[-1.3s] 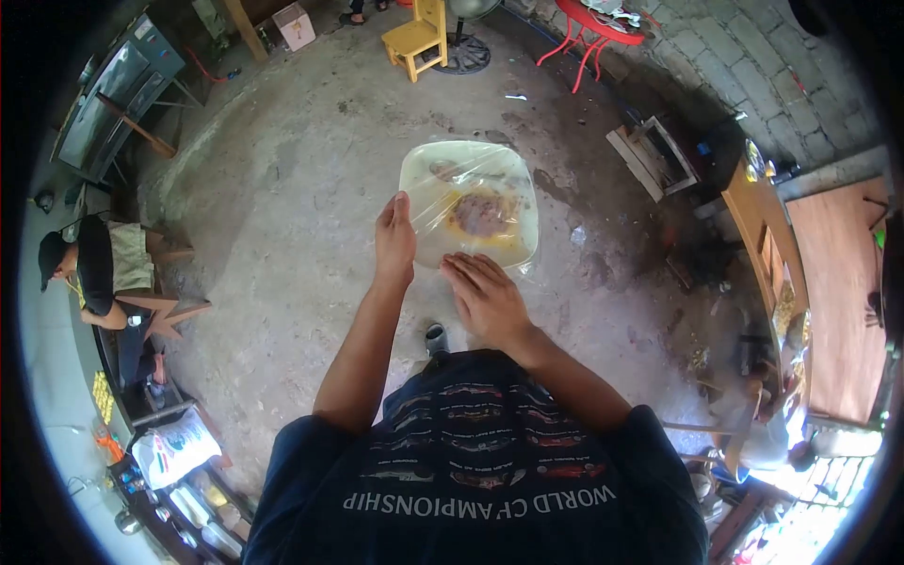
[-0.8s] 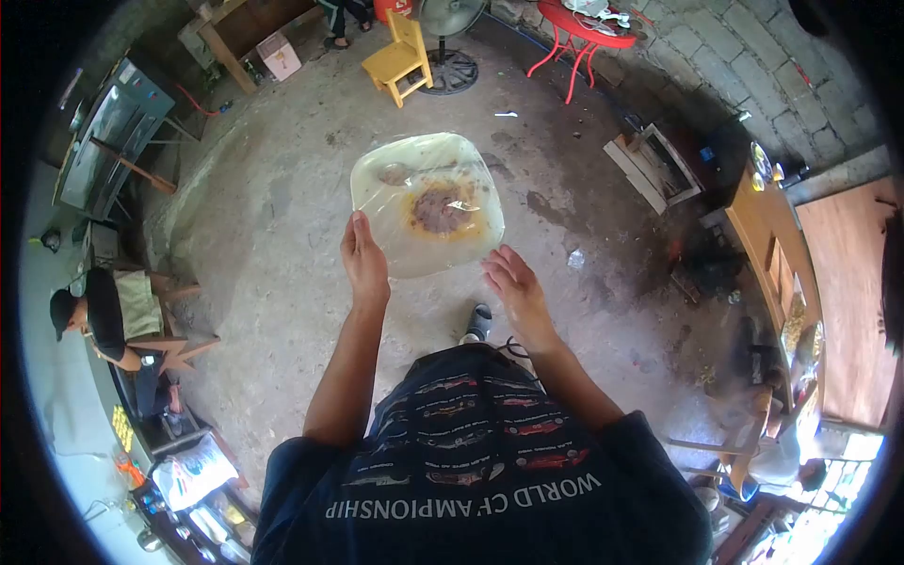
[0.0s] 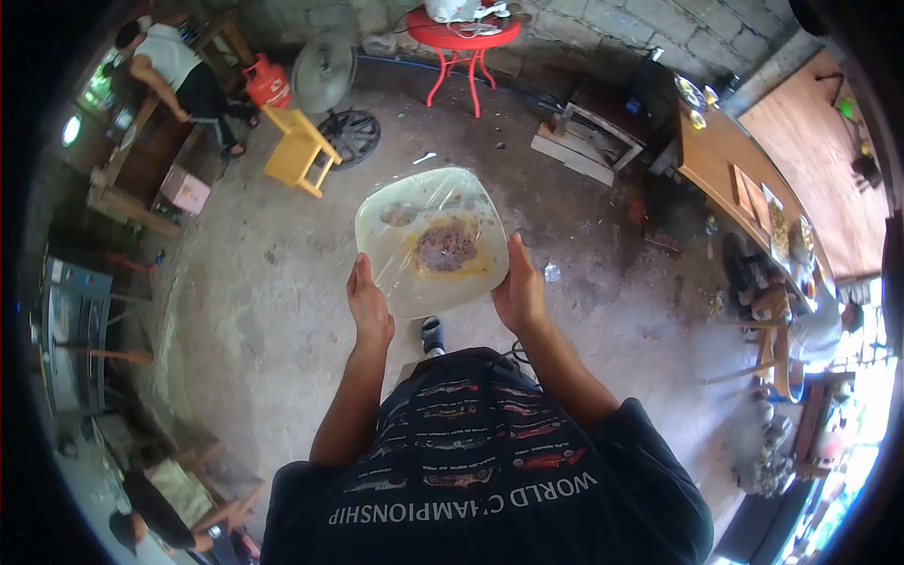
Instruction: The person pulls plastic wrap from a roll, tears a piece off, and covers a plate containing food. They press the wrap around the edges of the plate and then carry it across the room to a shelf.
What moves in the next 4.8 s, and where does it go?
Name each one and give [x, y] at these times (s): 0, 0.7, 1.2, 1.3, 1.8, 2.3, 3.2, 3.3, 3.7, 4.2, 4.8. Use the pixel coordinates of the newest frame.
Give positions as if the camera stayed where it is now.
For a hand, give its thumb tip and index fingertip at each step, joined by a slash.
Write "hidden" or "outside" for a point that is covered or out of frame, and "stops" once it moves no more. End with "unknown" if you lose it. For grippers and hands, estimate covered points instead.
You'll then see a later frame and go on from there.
plastic-wrapped white plate of food: [432, 243] [591, 163] [672, 144] [683, 141] [732, 179] [738, 302] [703, 401] [656, 458] outside outside outside
left hand: [360, 250]/[375, 246] [535, 140]/[541, 147] [650, 112]/[648, 121] [663, 110]/[660, 119] [718, 140]/[715, 151] [752, 254]/[745, 267] [732, 405]/[719, 410] [708, 459]/[693, 464] outside outside outside
right hand: [518, 233]/[486, 226] [653, 195]/[626, 170] [713, 204]/[696, 196] [720, 200]/[704, 191] [744, 213]/[735, 206] [728, 310]/[723, 314] [707, 376]/[701, 383] [674, 422]/[667, 429] [557, 560]/[553, 562] outside outside

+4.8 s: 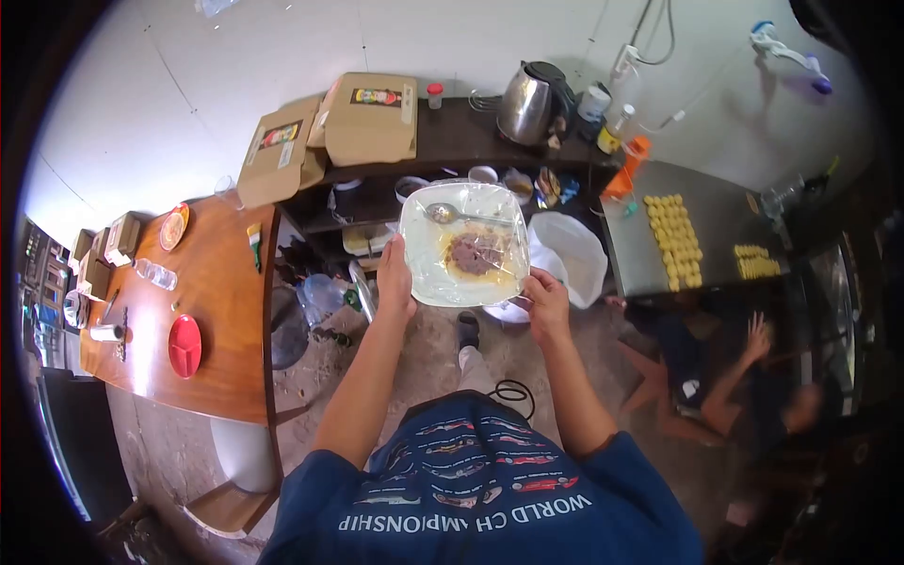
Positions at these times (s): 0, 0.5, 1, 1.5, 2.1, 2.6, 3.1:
plastic-wrapped white plate of food: [465, 243] [463, 170] [466, 159] [468, 148] [468, 139] stops
left hand: [397, 238]/[409, 236] [436, 177]/[430, 167] [439, 168]/[432, 164] [437, 163]/[433, 164] [433, 153]/[433, 157] [390, 196]/[380, 189] [372, 344]/[336, 329]
right hand: [527, 277]/[521, 270] [522, 174]/[518, 175] [549, 114]/[563, 115] [560, 111]/[574, 115] [569, 121]/[580, 117] [435, 173]/[422, 172] [327, 342]/[307, 377]

